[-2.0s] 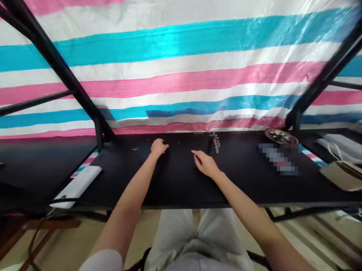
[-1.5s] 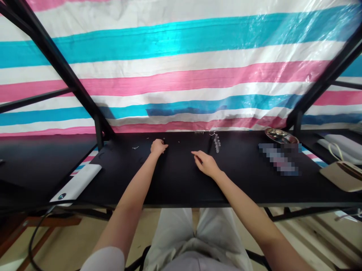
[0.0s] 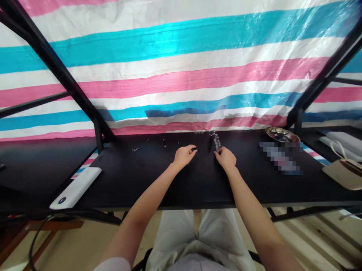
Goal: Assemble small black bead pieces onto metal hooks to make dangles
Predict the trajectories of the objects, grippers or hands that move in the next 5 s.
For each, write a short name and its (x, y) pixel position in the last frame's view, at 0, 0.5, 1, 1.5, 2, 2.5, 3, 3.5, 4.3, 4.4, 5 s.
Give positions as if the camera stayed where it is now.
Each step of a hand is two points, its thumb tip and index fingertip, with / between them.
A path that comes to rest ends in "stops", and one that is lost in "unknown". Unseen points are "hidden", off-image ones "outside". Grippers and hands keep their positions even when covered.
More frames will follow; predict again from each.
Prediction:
black bead piece with pin: (194, 150) (186, 153) (187, 152) (189, 153) (190, 155) (188, 153) (190, 153) (188, 152) (167, 145) stops
small clear sleeve: (218, 152) (218, 152) (200, 153) (199, 155) (199, 157) (198, 152) (196, 154) (192, 153) (167, 141) stops
left hand: (196, 151)/(196, 148) (189, 154)/(189, 152) (191, 152)/(190, 151) (192, 153)/(190, 153) (194, 156)/(193, 154) (191, 154)/(190, 151) (193, 156)/(192, 153) (195, 156)/(193, 156) (170, 147)/(168, 147) stops
right hand: (216, 152)/(219, 152) (217, 152)/(219, 153) (202, 158)/(203, 159) (201, 159)/(203, 160) (202, 160)/(203, 160) (202, 154)/(201, 152) (200, 156)/(198, 152) (197, 160)/(194, 151) stops

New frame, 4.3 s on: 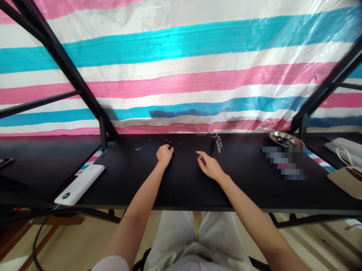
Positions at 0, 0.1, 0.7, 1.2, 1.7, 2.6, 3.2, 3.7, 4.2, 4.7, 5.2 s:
black bead piece with pin: hidden hidden hidden hidden (213, 147) (187, 152) (189, 152) (192, 153) (193, 154) (192, 153) (191, 152)
small clear sleeve: hidden hidden (219, 150) (219, 150) (220, 152) (220, 152) (207, 153) (202, 155) (202, 157) (202, 153) (202, 153)
left hand: (173, 148)/(170, 147) (173, 148)/(170, 148) (173, 147)/(171, 147) (180, 152)/(178, 154) (209, 155)/(214, 145) (189, 154)/(188, 152) (191, 153)/(190, 153) (194, 154)/(192, 154) (195, 155)/(193, 154) (193, 153)/(191, 152) (192, 152)/(191, 154)
right hand: (200, 161)/(197, 153) (200, 161)/(196, 153) (200, 160)/(196, 155) (228, 147)/(227, 143) (220, 153)/(222, 152) (219, 152)/(220, 152) (209, 156)/(210, 158) (205, 157)/(205, 159) (206, 158)/(206, 159) (206, 155)/(205, 155) (205, 154)/(205, 153)

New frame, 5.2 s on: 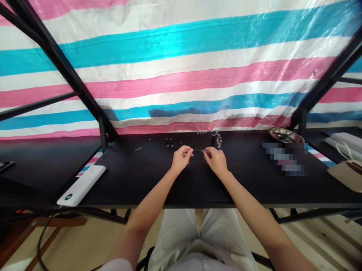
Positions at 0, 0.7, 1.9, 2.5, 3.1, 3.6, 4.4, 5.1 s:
black bead piece with pin: (192, 151) (194, 151) (192, 151) (193, 152) (177, 144) stops
small clear sleeve: (203, 151) (202, 152) (199, 152) (196, 153) (177, 141) stops
left hand: (192, 150)/(191, 152) (195, 152)/(193, 151) (196, 154)/(194, 150) (199, 155)/(197, 154) (179, 146)/(177, 147) (178, 146)/(177, 146) (178, 146)/(176, 147) (178, 148)/(176, 149)
right hand: (206, 152)/(205, 151) (204, 154)/(203, 151) (203, 154)/(201, 151) (200, 158)/(197, 153) (202, 157)/(197, 156) stops

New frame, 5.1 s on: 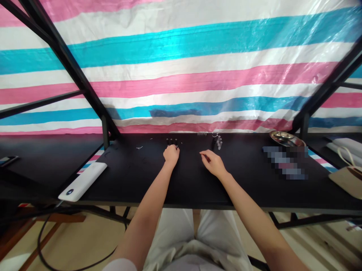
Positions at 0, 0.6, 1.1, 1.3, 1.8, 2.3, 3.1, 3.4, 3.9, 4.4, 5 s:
black bead piece with pin: hidden (213, 145) (211, 146) (203, 148) (188, 152) (192, 150) (195, 153) (195, 152) (193, 151) (192, 150) (183, 144)
small clear sleeve: (219, 148) (220, 149) (219, 148) (219, 147) (220, 148) (203, 151) (202, 153) (200, 153) (198, 154) (197, 151) (182, 140)
left hand: (178, 148)/(177, 149) (209, 151)/(214, 142) (211, 149)/(212, 147) (204, 150)/(205, 148) (191, 152)/(189, 151) (194, 151)/(192, 151) (197, 155)/(195, 153) (197, 155)/(195, 151) (197, 153)/(195, 154) (196, 153)/(194, 155) (184, 146)/(182, 147)
right hand: (204, 157)/(199, 155) (221, 152)/(224, 148) (218, 149)/(221, 148) (218, 149)/(221, 149) (219, 150)/(220, 151) (206, 153)/(207, 154) (204, 154)/(204, 154) (203, 153)/(202, 154) (199, 156)/(200, 156) (199, 156)/(197, 153) (200, 157)/(196, 153)

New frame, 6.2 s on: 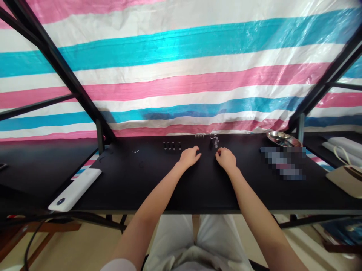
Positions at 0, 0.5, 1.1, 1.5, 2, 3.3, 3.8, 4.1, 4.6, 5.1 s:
black bead piece with pin: hidden (212, 143) (196, 154) (187, 154) (188, 154) (188, 151) stops
small clear sleeve: (217, 146) (217, 146) (216, 147) (216, 145) (216, 145) (205, 146) (200, 148) stops
left hand: (200, 154)/(200, 150) (213, 149)/(213, 141) (198, 156)/(198, 153) (189, 155)/(188, 152) (190, 155)/(190, 153) (191, 152)/(189, 152) (188, 150)/(187, 150) (188, 150)/(188, 150) stops
right hand: (218, 152)/(217, 153) (217, 153)/(217, 150) (214, 153)/(214, 148) (213, 152)/(214, 146) (212, 152)/(215, 146) (211, 148)/(210, 146) (208, 148)/(207, 147) stops

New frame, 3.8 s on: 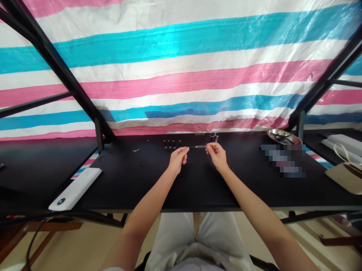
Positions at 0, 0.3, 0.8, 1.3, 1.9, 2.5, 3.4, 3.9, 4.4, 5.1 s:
small clear sleeve: (201, 147) (201, 147) (201, 148) (201, 148) (201, 149) (200, 149) (199, 149) (198, 150) (195, 152) (186, 142)
left hand: (189, 148)/(188, 148) (189, 148)/(188, 149) (190, 150)/(189, 150) (191, 150)/(191, 150) (192, 150)/(191, 152) (193, 151)/(191, 152) (193, 151)/(192, 151) (193, 151)/(192, 150) (195, 152)/(194, 153) (188, 147)/(187, 148)
right hand: (208, 147)/(208, 146) (208, 147)/(208, 146) (207, 148)/(206, 147) (206, 148)/(206, 147) (205, 149)/(205, 148) (204, 150)/(204, 149) (203, 151)/(203, 149) (203, 151)/(202, 150) (198, 155)/(199, 153) (201, 153)/(200, 152)

